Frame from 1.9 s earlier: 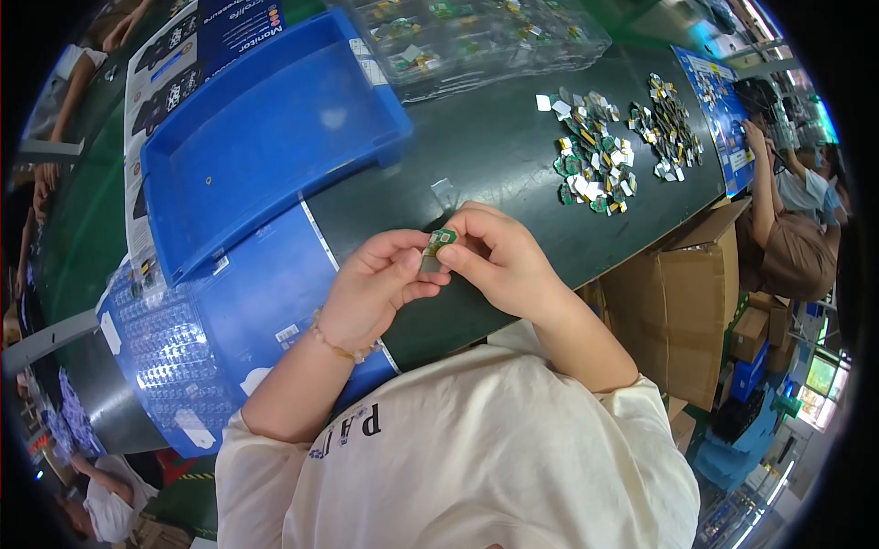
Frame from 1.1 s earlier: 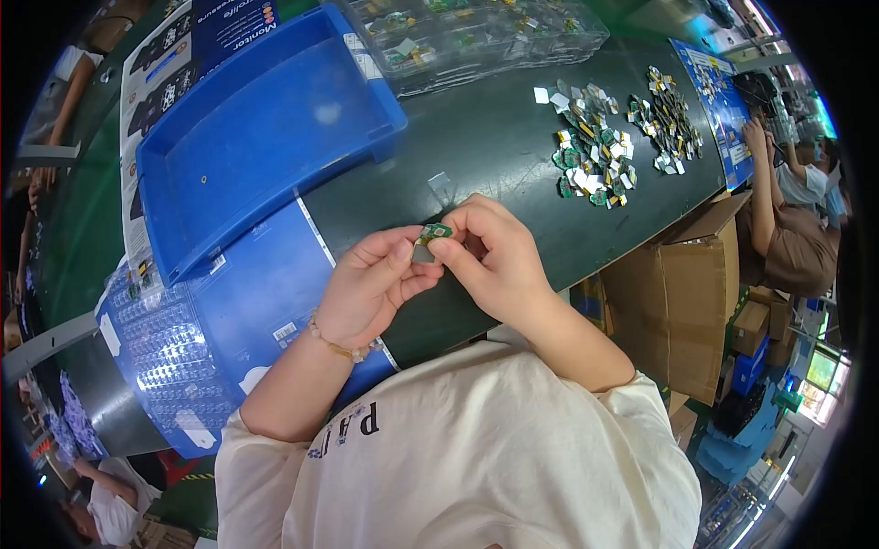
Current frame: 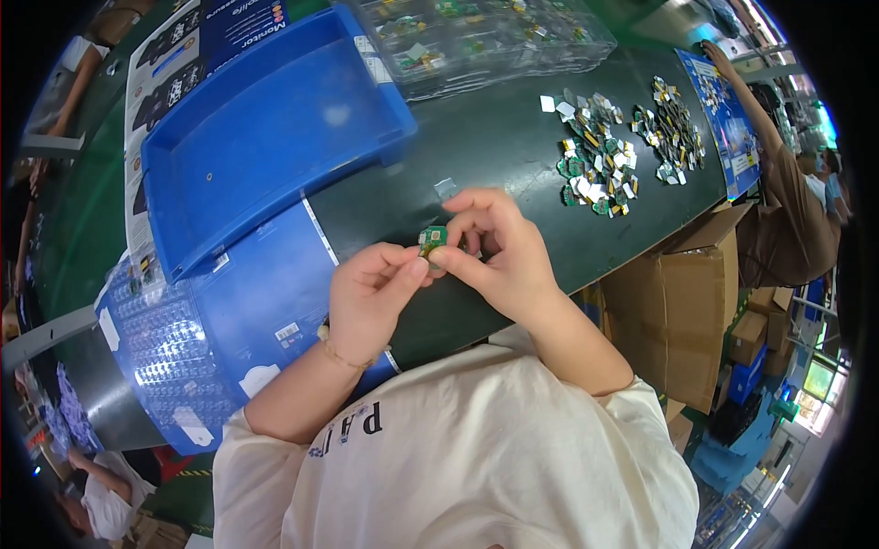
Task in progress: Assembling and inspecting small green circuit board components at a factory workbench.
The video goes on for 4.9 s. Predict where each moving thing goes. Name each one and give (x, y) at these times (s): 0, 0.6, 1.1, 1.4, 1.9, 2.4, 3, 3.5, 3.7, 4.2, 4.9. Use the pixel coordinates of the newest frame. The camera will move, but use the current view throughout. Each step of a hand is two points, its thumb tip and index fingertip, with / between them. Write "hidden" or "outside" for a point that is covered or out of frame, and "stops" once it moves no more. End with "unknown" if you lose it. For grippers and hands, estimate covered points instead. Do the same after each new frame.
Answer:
small green circuit board with ribbon cable: (433, 243) (430, 237) (431, 233) (410, 224) (423, 250) (460, 260) (452, 275) (445, 288) stops
small green circuit board with ribbon cable: (558, 106) (558, 106) (558, 106) (558, 106) (558, 106) (558, 106) (552, 108) (556, 105) (471, 180) (391, 227) (377, 202)
left hand: (417, 267)/(422, 257) (414, 260)/(424, 244) (418, 256)/(423, 236) (402, 243)/(407, 221) (412, 262)/(415, 250) (437, 274)/(440, 257) (453, 306)/(475, 298) (439, 280)/(458, 269) (437, 286)/(455, 272) (393, 241)/(404, 241) (378, 230)/(387, 207)
right hand: (440, 255)/(451, 227) (447, 248)/(458, 237) (448, 242)/(453, 236) (451, 238)/(459, 232) (452, 189)/(457, 172) (562, 108)/(562, 91) (546, 115)/(562, 109) (566, 110)/(570, 118) (502, 169)/(506, 174) (424, 253)/(421, 240) (388, 149)/(380, 91)

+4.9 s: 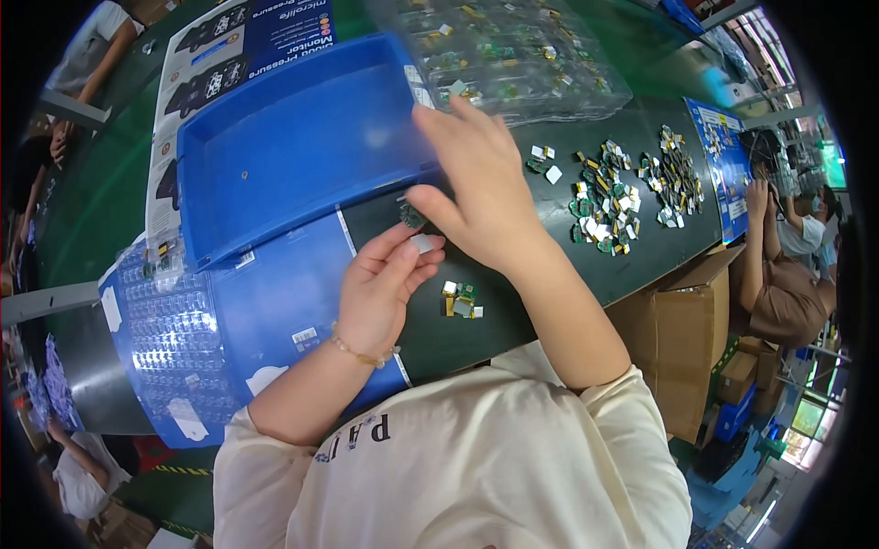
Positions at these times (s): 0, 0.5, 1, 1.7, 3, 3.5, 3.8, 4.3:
small green circuit board with ribbon cable: (415, 222) (458, 246) (456, 266) (466, 280) (463, 270) stops
left hand: (408, 248)/(417, 228) (434, 268)/(449, 247) (423, 260)/(433, 245) (445, 282)/(454, 268) (434, 265)/(451, 262) (428, 263)/(447, 261) (424, 265)/(448, 267) (439, 275)/(453, 267)
right hand: (431, 176)/(430, 123) (472, 251)/(466, 244) (479, 265)/(471, 253) (478, 284)/(484, 280) (467, 274)/(480, 272) stops

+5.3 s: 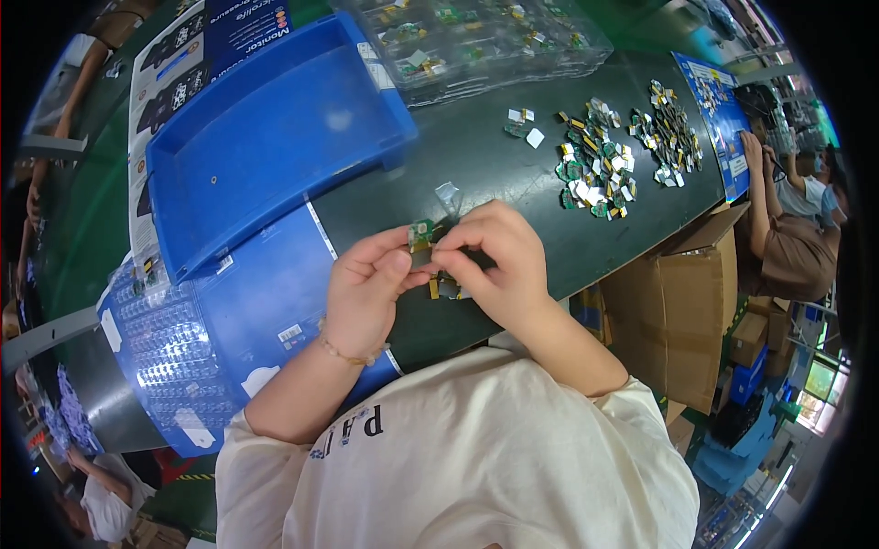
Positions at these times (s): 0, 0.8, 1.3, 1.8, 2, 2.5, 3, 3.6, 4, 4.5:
small green circuit board with ribbon cable: (422, 240) (420, 232) (403, 227) (451, 271) (456, 268) (464, 266) (444, 275) stops
small green circuit board with white tabs: (522, 128) (522, 128) (522, 128) (522, 128) (525, 130) (507, 146) (398, 222) (397, 229) (410, 233) (417, 232)
left hand: (400, 252)/(415, 238) (408, 245)/(415, 226) (390, 238)/(400, 226) (434, 281)/(439, 273) (432, 279)/(444, 269) (453, 308)/(471, 286) (410, 242)/(416, 229) (409, 249)/(406, 244) (418, 259)/(417, 248) (412, 251)/(419, 232)
right hand: (438, 255)/(448, 242) (444, 248)/(449, 244) (462, 190)/(465, 181) (533, 140)/(542, 126) (542, 147)/(548, 135) (526, 160)/(530, 151) (422, 228)/(415, 216) (426, 236)/(428, 227) (436, 241)/(439, 223) (434, 253)/(431, 231)

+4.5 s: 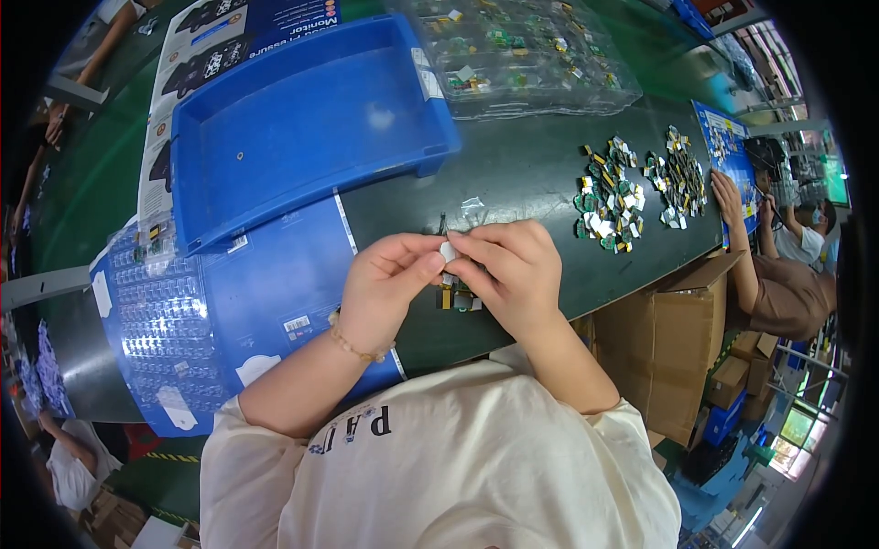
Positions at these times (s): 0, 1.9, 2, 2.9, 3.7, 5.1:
right hand: (456, 264)/(459, 242) (467, 256)/(478, 245) (468, 256)/(479, 245) (457, 268)/(463, 241) (459, 262)/(465, 249) (463, 262)/(474, 251)

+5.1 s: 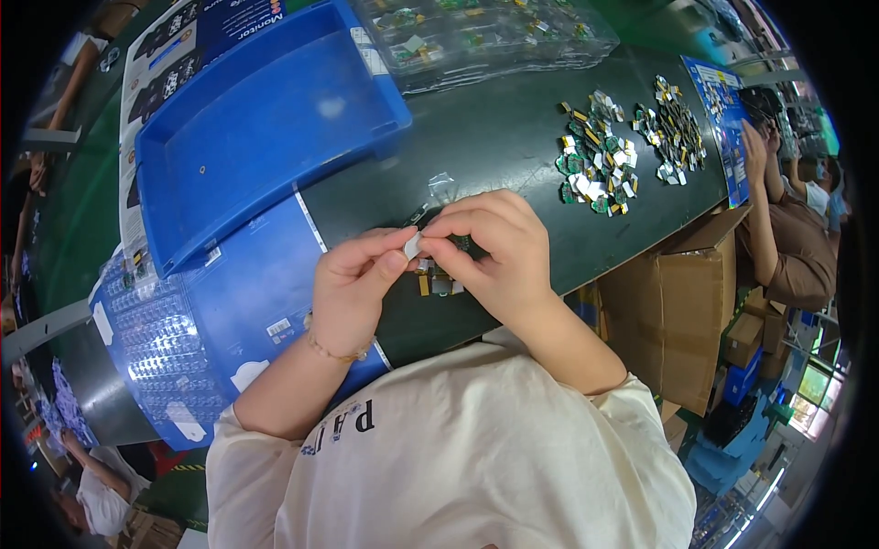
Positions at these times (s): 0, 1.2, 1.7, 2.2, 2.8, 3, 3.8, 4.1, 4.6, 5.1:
small green circuit board with white tabs: (415, 233) (410, 230) (403, 224) (407, 222) (396, 213) (399, 213) (431, 239) (438, 255) (436, 249) (429, 242)
left hand: (397, 257)/(406, 234) (372, 247)/(395, 228) (381, 249)/(392, 227) (388, 249)/(395, 232) (374, 232)/(388, 215) (374, 231)/(392, 216) (406, 249)/(415, 233) (414, 258)/(425, 245) (403, 258)/(425, 251) (392, 250)/(418, 239)
right hand: (432, 244)/(441, 231) (415, 262)/(419, 241) (411, 260)/(414, 246) (413, 246)/(423, 237) (390, 91)/(382, 72) (401, 132)/(385, 119) (443, 244)/(445, 239) (447, 264)/(456, 254) (440, 261)/(445, 260) (431, 253)/(437, 248)

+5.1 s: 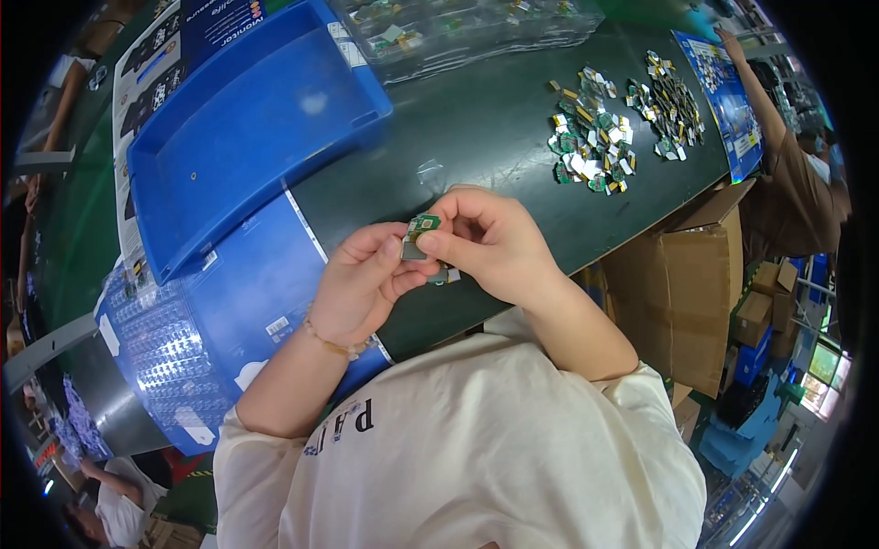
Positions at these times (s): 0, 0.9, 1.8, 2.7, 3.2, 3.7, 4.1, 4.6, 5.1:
small green circuit board with white tabs: (420, 231) (417, 231) (408, 216) (408, 222) (405, 216) (376, 201) (379, 208) (388, 213) (400, 220)
left hand: (384, 241)/(410, 228) (384, 236)/(408, 226) (392, 243)/(405, 227) (403, 247)/(403, 234) (400, 241)/(403, 224) (366, 223)/(387, 206) (374, 230)/(389, 209) (383, 237)/(392, 211) (400, 247)/(402, 220)
right hand: (423, 241)/(429, 236) (421, 240)/(439, 233) (421, 241)/(426, 224) (436, 231)/(439, 220) (434, 236)/(439, 230) (413, 235)/(398, 208) (425, 232)/(408, 211) (419, 228)/(424, 218) (422, 225)/(428, 219)

